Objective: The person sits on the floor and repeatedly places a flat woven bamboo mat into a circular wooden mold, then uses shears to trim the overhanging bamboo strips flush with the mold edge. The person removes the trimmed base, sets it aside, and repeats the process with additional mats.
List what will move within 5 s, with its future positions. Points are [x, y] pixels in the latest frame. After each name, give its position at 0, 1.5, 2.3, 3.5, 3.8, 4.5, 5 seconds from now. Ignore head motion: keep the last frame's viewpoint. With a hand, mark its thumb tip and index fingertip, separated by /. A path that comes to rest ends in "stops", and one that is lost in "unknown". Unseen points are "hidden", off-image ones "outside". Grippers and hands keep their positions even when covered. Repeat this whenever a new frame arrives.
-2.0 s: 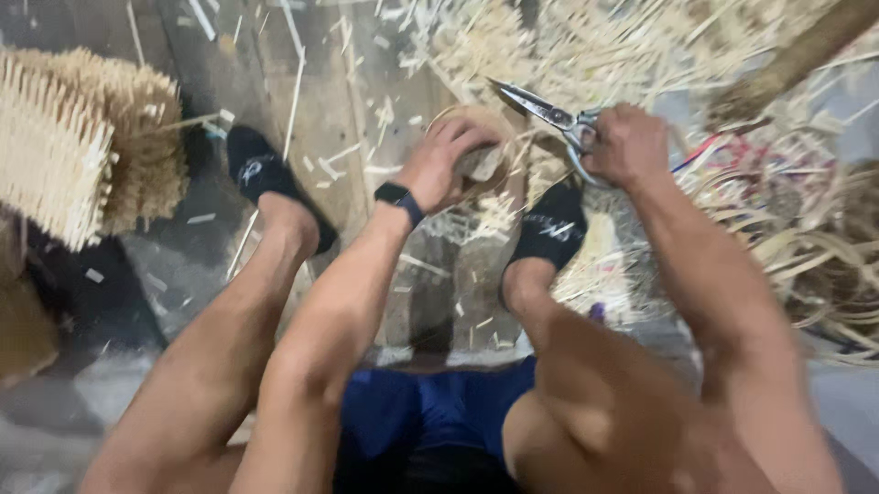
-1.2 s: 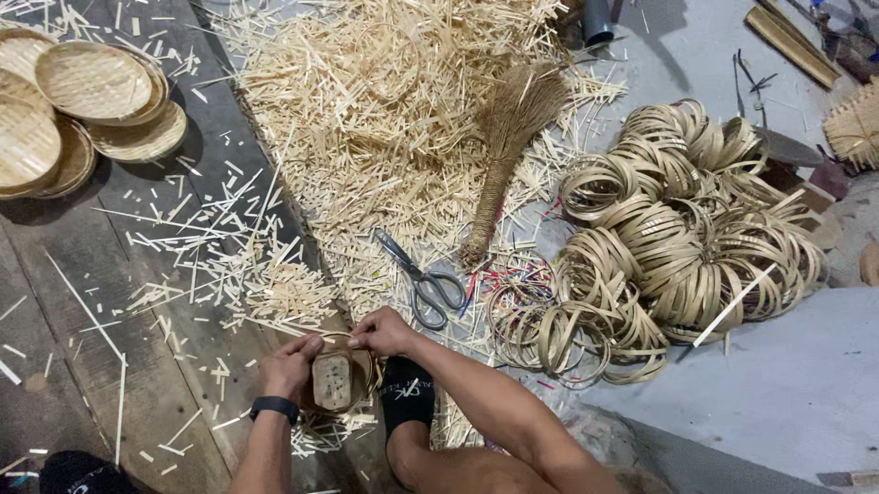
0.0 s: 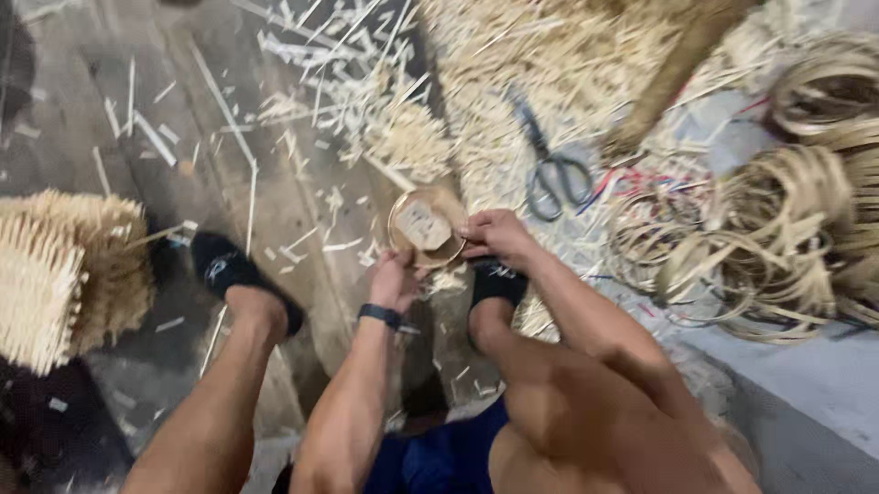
round wooden mold with block handle: [426, 226] [472, 207] [415, 201] [412, 203] [413, 206] hidden hidden
round woven bamboo tray: [427, 229] [251, 23] hidden hidden hidden hidden hidden
woven bamboo mat: [27, 299] [27, 299] [27, 299] [20, 251] [12, 240] [415, 216] [415, 221]
left hand: [411, 247]/[412, 241] [251, 76]/[291, 90] [111, 213]/[9, 190] [15, 278]/[11, 292] outside [376, 228]/[368, 222] [377, 234]/[366, 235]
right hand: [459, 231]/[461, 235] [490, 200]/[477, 191] [439, 203]/[443, 207] [445, 203]/[444, 210] [452, 202]/[451, 209] [450, 209]/[454, 197] [441, 250]/[443, 227]

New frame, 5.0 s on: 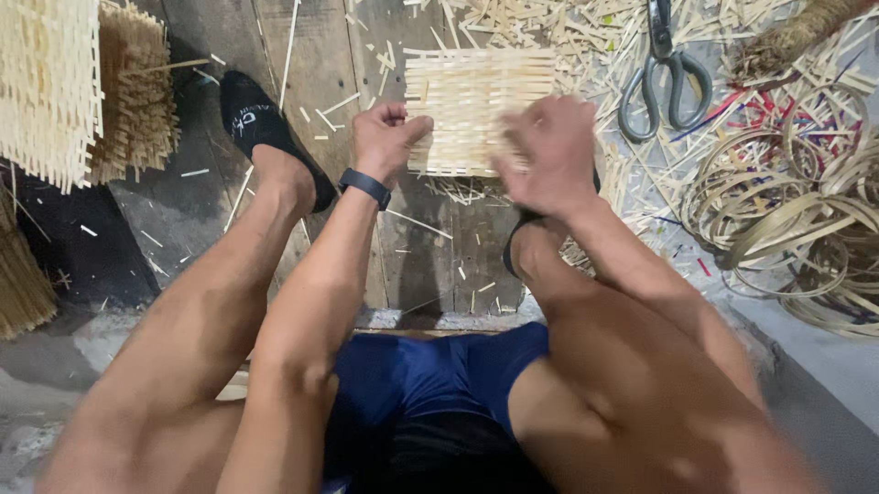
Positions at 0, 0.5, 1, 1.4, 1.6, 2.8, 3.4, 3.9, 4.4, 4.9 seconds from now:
thin bamboo ring: hidden hidden [755, 195] [793, 169] [732, 56] [437, 34] [465, 94] [477, 100] stops
left hand: [427, 121]/[415, 119] [426, 124]/[412, 122] [410, 136]/[377, 110] [430, 101]/[409, 70] [605, 134]/[614, 84] outside [398, 32]/[409, 57] [426, 98]/[420, 88] [426, 94]/[418, 85] [435, 94]/[426, 86]
right hand: [503, 154]/[514, 126] [531, 184]/[530, 179] [767, 173]/[793, 166] [779, 112]/[781, 113] [703, 102]/[705, 105] outside/[519, 32] [543, 37]/[534, 70] [526, 87]/[534, 73] stops

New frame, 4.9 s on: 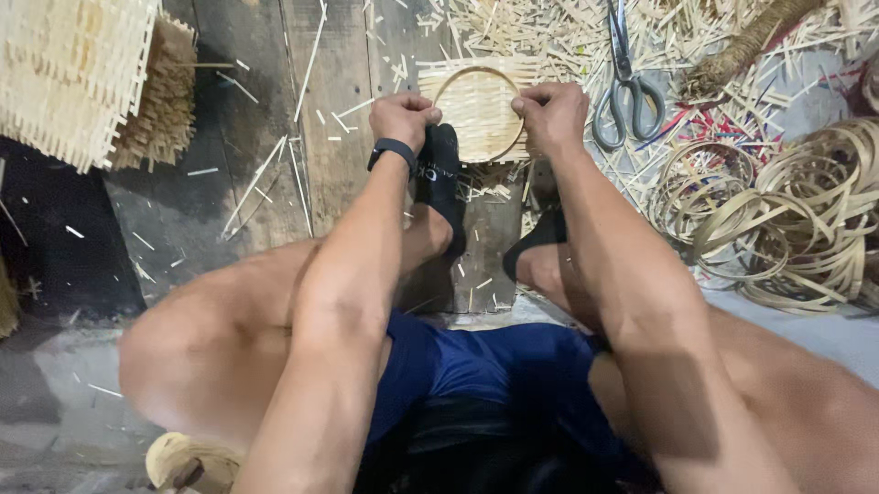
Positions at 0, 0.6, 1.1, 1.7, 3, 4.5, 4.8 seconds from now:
round wooden mold with block handle: hidden hidden hidden hidden hidden [471, 70] [464, 105]
woven bamboo mat: [478, 110] [499, 103] [493, 115] [492, 118] [491, 115] [501, 88] [490, 105]
thin bamboo ring: [478, 114] [490, 113] [486, 121] [482, 120] [480, 120] [481, 78] [468, 108]
left hand: [437, 111]/[428, 104] [472, 70]/[473, 55] [491, 67]/[488, 59] [491, 64]/[487, 55] [483, 64]/[481, 58] [463, 114]/[468, 100] [477, 138]/[454, 102]
right hand: [516, 101]/[524, 92] [513, 116]/[517, 130] [466, 145]/[465, 164] [472, 144]/[479, 151] [467, 152]/[465, 172] [728, 54]/[750, 46] [610, 120]/[637, 95]

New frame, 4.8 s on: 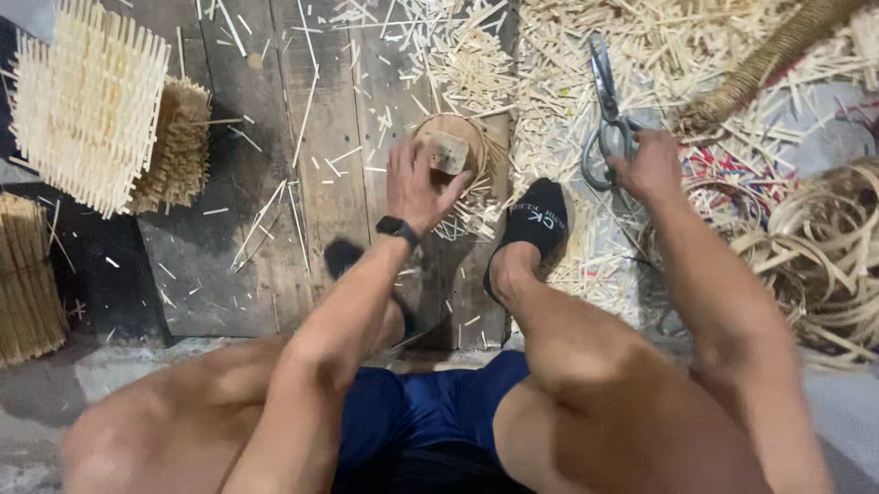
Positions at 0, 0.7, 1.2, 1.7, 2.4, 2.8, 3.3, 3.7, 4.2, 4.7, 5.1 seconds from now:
large metal shears: [610, 118] [550, 150] [535, 139] [529, 132] [532, 133] [534, 126] [528, 132] [529, 134] [513, 129] [597, 112] [586, 94]
round wooden mold with block handle: [448, 152] [463, 148] [467, 147] [456, 146] [463, 158] [454, 152] [451, 151] [454, 155] [462, 156] [467, 165] [477, 186]
woven bamboo mat: [464, 156] [472, 152] [467, 149] [459, 149] [462, 158] [452, 152] [452, 152] [454, 157] [461, 157] [469, 166] [478, 184]
thin bamboo ring: [452, 155] [465, 150] [465, 147] [455, 146] [459, 154] [450, 148] [452, 150] [452, 156] [459, 156] [469, 166] [478, 183]
left hand: [462, 183]/[438, 150] [489, 173]/[451, 121] [478, 170]/[452, 122] [460, 176]/[467, 125] [464, 186]/[483, 146] [473, 182]/[447, 126] [470, 172]/[435, 123] [464, 174]/[443, 131] [454, 185]/[467, 138] [459, 173]/[446, 136] [461, 161]/[458, 150]
right hand: [606, 162]/[634, 136] [552, 177]/[581, 158] [555, 165]/[582, 148] [560, 152]/[579, 139] [556, 163]/[587, 135] [555, 161]/[583, 136] [551, 161]/[575, 141] [551, 163]/[579, 144] [538, 161]/[566, 140] [592, 153]/[629, 138] [507, 160]/[511, 153]

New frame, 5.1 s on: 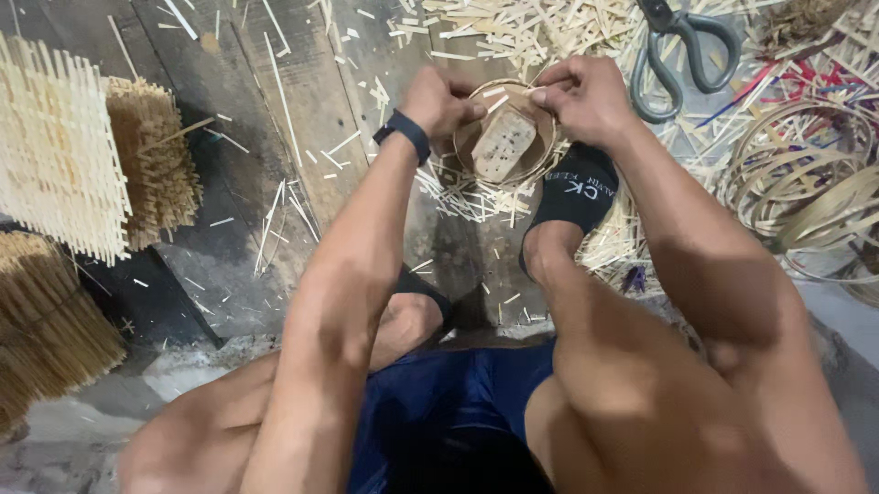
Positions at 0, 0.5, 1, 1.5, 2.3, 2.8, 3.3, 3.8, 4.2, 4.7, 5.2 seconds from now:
round wooden mold with block handle: [504, 137] [508, 137] [497, 121] [493, 118] [539, 108] [524, 96] [462, 93] [460, 95] hidden hidden hidden
woven bamboo mat: [504, 133] [508, 135] [495, 122] [492, 119] [462, 98] hidden hidden hidden hidden hidden hidden
thin bamboo ring: [504, 132] [508, 133] [495, 122] [492, 117] [462, 98] hidden hidden hidden hidden hidden hidden
woven bamboo mat with yellow streak: [52, 148] [52, 148] [52, 148] [52, 148] [52, 148] [52, 148] [52, 148] outside [462, 108] [458, 108] [460, 125]
left hand: [480, 108]/[475, 92] [482, 105]/[475, 96] [457, 142]/[475, 137] [463, 139]/[470, 133] [417, 55]/[422, 52] [457, 59]/[455, 67] [285, 65]/[231, 16] [16, 71]/[18, 60] [487, 181]/[484, 144] [421, 119]/[410, 116] [413, 133]/[393, 120]
right hand: [538, 98]/[542, 87] [541, 93]/[549, 87] [533, 126]/[539, 137] [530, 120]/[539, 130] [555, 118]/[533, 112] [545, 107]/[526, 85] [502, 102]/[501, 103] [519, 84]/[518, 96] [506, 92]/[507, 77] [512, 93]/[518, 79] [586, 109]/[610, 83]

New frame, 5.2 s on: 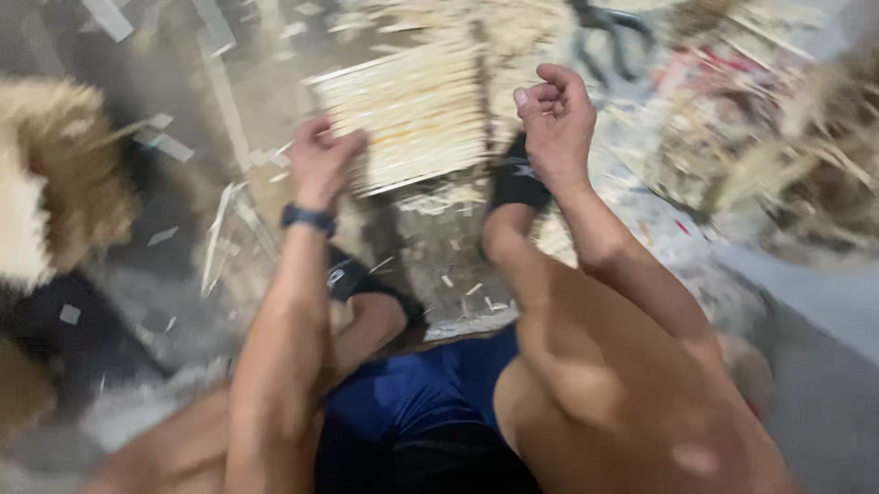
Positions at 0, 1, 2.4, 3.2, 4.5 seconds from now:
thin bamboo ring: hidden [688, 83] [400, 126] [410, 132] [409, 91]
left hand: [361, 134]/[339, 122] [212, 131]/[161, 116] [294, 46]/[400, 103] [326, 54]/[324, 94] [362, 101]/[347, 91]
right hand: [522, 99]/[541, 75] [671, 92]/[672, 89] [393, 131]/[409, 112] [428, 28]/[481, 62] [451, 64]/[457, 53]

